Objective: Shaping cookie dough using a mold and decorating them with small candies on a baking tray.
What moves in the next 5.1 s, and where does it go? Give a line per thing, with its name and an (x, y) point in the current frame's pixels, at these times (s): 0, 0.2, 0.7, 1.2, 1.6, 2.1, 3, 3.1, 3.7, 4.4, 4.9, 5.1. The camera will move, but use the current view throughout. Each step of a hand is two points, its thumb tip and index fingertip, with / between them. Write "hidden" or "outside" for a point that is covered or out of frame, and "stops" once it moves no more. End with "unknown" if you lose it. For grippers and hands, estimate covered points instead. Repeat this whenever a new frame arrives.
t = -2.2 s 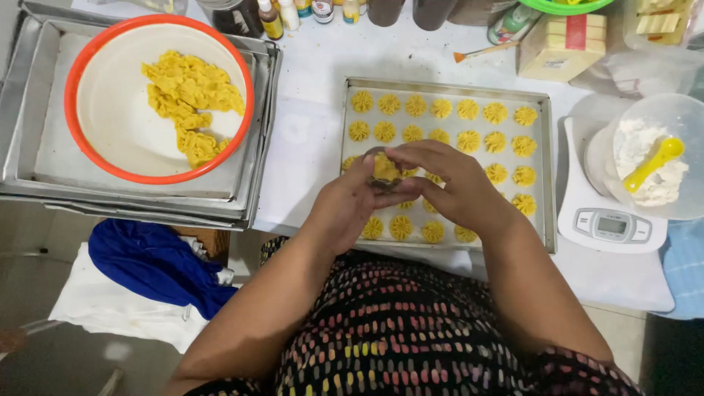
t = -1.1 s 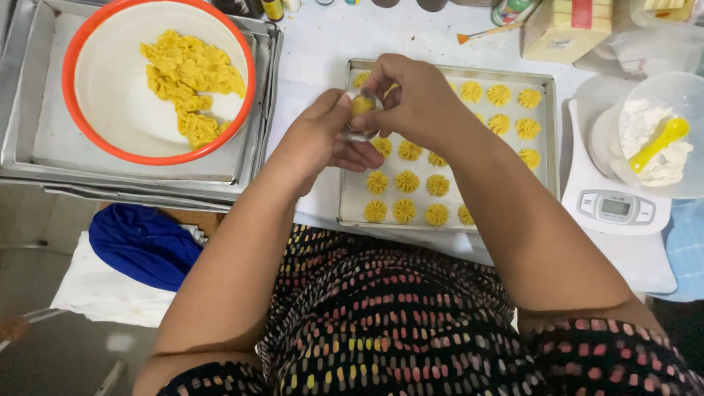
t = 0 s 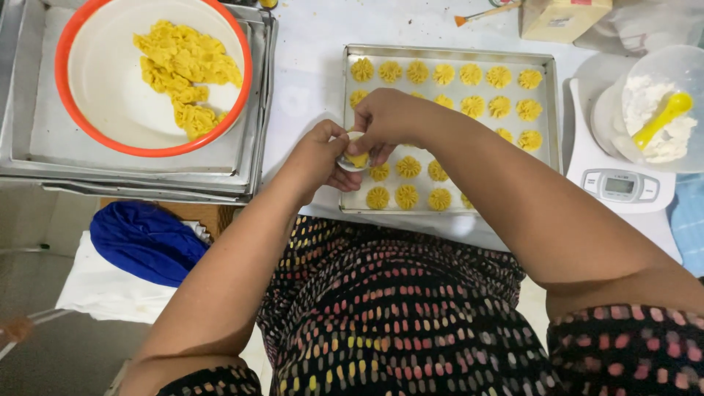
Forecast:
metal cone piping nozzle with dough: (354, 152) (356, 155) (358, 159) (357, 163) (357, 166) (357, 168) (363, 159) (363, 153) (533, 132) (415, 189) (400, 173) (382, 167)
metal baking tray of flower cookies: (450, 132) (450, 132) (450, 132) (450, 132) (450, 132) (450, 132) (450, 132) (450, 132) (448, 134) (454, 110) stops
left hand: (347, 135)/(351, 138) (349, 142)/(353, 142) (349, 144)/(353, 145) (348, 146)/(352, 150) (348, 147)/(353, 152) (348, 148)/(353, 153) (330, 140)/(341, 149) (310, 131)/(325, 136) (343, 179)/(343, 170) (398, 182)/(408, 157) (391, 172)/(408, 176) (364, 156)/(381, 161)
right hand: (349, 154)/(359, 142) (351, 160)/(361, 146) (356, 176)/(365, 157) (364, 157)/(371, 155) (354, 159)/(365, 154) (349, 158)/(359, 150) (360, 158)/(363, 148) (368, 151)/(369, 147) (517, 123)/(530, 123) (435, 198)/(416, 145) (397, 178)/(394, 138) (391, 175)/(397, 130)

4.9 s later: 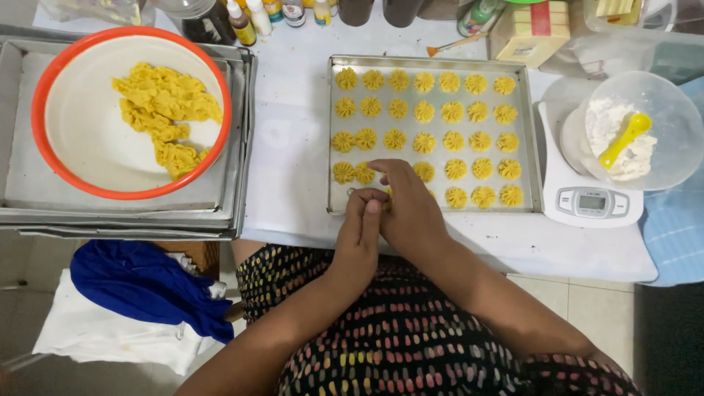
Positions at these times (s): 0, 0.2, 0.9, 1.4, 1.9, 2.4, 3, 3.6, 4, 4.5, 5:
metal cone piping nozzle with dough: (380, 199) (361, 194) (358, 194) (357, 195) (350, 189) (348, 191) (343, 197) (349, 191) (353, 195) (356, 187) (356, 185)
left hand: (370, 200)/(388, 201) (342, 185)/(360, 187) (346, 176)/(380, 179) (330, 180)/(362, 171) (325, 173)/(361, 163) (321, 177)/(354, 165) (316, 179)/(349, 172) (341, 196)/(359, 188) (359, 206)/(375, 189) (330, 172)/(357, 168) (332, 171)/(359, 169)
right hand: (377, 202)/(372, 165) (370, 202)/(374, 159) (358, 206)/(352, 185) (373, 204)/(365, 172) (374, 210)/(364, 178) (357, 219)/(346, 187) (350, 223)/(336, 194) (357, 227)/(348, 199) (361, 221)/(364, 206) (363, 220)/(352, 189) (358, 217)/(349, 187)

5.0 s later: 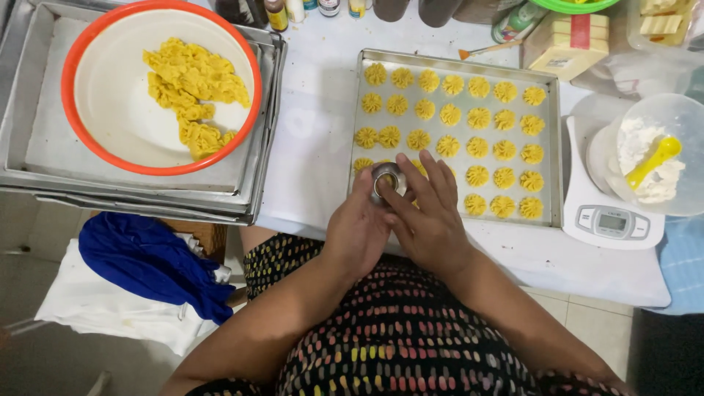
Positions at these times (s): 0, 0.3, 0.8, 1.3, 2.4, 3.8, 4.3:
metal cone piping nozzle with dough: (386, 183) (394, 175) (371, 164) (371, 177) (370, 182) stops
left hand: (364, 166)/(392, 166) (377, 156)/(397, 152) (357, 154)/(371, 149) (362, 166)/(366, 164) (355, 170)/(360, 169) (354, 172)/(359, 172) (340, 161)/(349, 160)
right hand: (384, 215)/(378, 184) (378, 188)/(380, 154) (364, 167)/(371, 149) (366, 177)/(375, 165) (370, 186)/(371, 174) (362, 175)/(371, 165) (370, 175)/(373, 168)

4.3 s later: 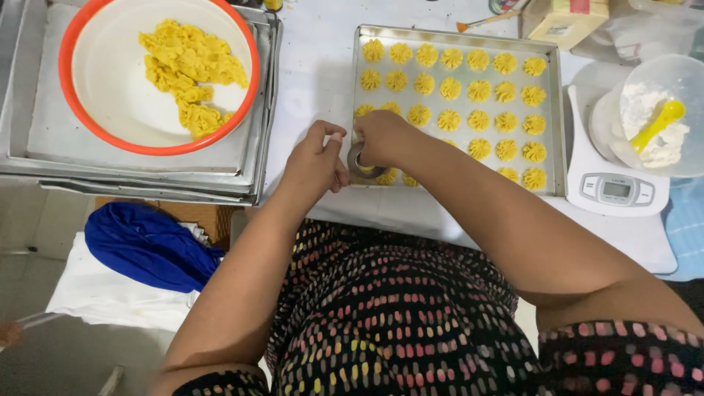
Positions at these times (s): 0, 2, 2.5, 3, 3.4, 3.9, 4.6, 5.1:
metal cone piping nozzle with dough: (365, 163) (206, 111) (204, 105) stops
clear plastic candy jar: hidden hidden (299, 86) (375, 161) (351, 173) (316, 150) (336, 174) (330, 131)
clear round jar lid: hidden hidden (323, 80) (385, 164) (371, 172) (357, 33) (310, 8) (310, 8)
handful of small colorful candies: hidden hidden (282, 112) (301, 133) (313, 146) (325, 160) (338, 175) (340, 137)
left hand: (337, 139)/(346, 139) (159, 102)/(160, 84) (263, 137)/(280, 84) (333, 144)/(361, 134) (324, 152)/(347, 139) (268, 130)/(313, 124) (292, 145)/(334, 137) (290, 101)/(323, 89)

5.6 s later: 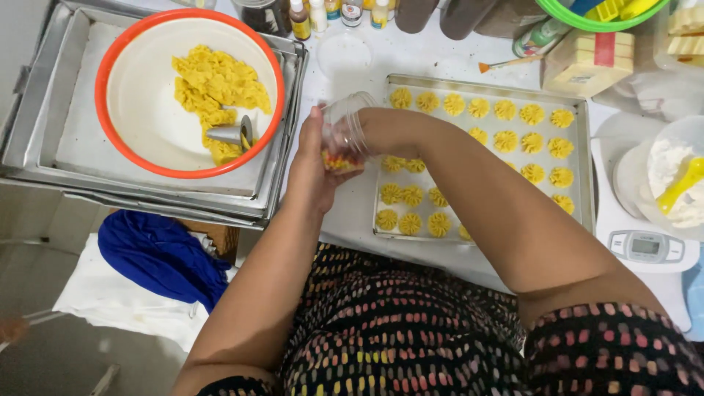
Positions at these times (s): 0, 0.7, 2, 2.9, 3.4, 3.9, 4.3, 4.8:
clear plastic candy jar: (348, 135) (330, 82) stops
handful of small colorful candies: (340, 161) (336, 80) (355, 164) (359, 165) (350, 162) stops
small red candy: hidden hidden hidden hidden hidden (361, 149) (412, 81) (400, 94)
left hand: (313, 108)/(328, 111) (312, 109)/(315, 102) (350, 125)/(385, 116) (350, 124)/(386, 122) (329, 119)/(376, 111) (332, 122)/(377, 111) (330, 118)/(371, 108) (329, 118)/(371, 108)
right hand: (332, 144)/(331, 151) (331, 66)/(327, 72) (368, 148)/(364, 141) (379, 129)/(384, 134) (366, 141)/(354, 139) (368, 150)/(369, 146) (415, 82)/(412, 83) (405, 91)/(404, 91)

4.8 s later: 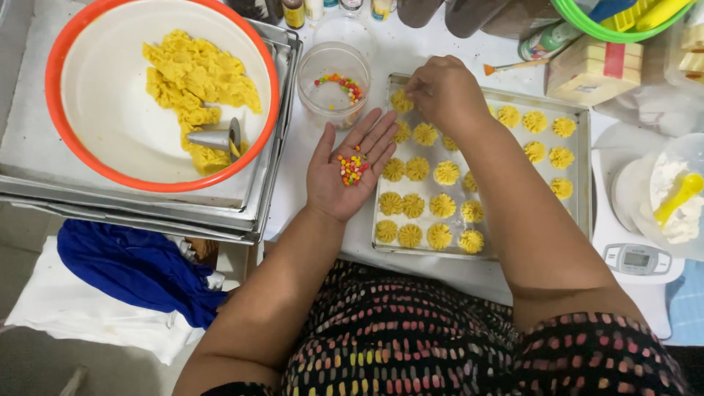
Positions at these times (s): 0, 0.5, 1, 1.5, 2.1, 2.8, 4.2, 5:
small orange candy: hidden hidden hidden hidden (364, 147) (404, 114) (432, 103) (432, 103)
right hand: (411, 92)/(410, 92) (410, 93)/(405, 91) (417, 93)/(405, 90) (424, 95)/(405, 91) (395, 109)/(391, 104) (405, 116)/(407, 113) (446, 105)/(433, 99) (446, 103)/(434, 96)

